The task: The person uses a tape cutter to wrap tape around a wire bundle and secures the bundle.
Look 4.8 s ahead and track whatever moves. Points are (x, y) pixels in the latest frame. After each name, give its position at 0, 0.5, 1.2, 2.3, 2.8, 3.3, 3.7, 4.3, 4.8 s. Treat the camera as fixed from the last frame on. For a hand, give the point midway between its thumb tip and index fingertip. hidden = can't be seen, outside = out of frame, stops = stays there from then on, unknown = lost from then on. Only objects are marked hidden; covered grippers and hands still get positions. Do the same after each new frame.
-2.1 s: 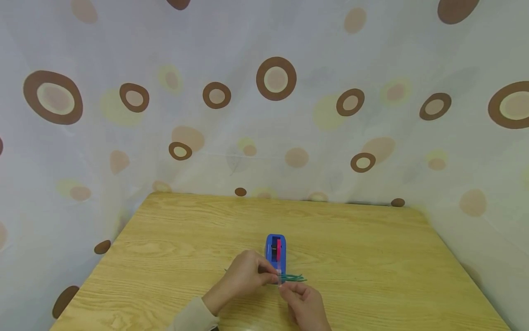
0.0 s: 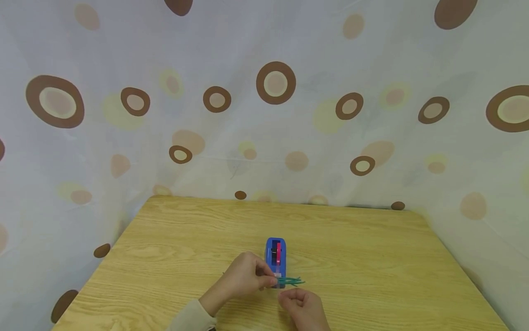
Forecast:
right hand: (284, 290) (285, 292) (284, 286) (289, 260) (287, 255) (283, 264) (283, 269) (283, 274) (281, 277)

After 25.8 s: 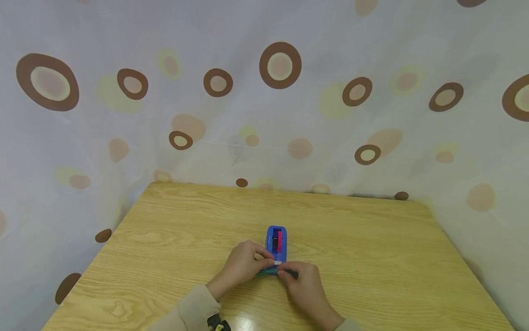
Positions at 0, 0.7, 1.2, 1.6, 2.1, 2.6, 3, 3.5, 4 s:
green wire bundle: (272, 271) (271, 274) (272, 272) (272, 271) (272, 270) (274, 267) (278, 263) stops

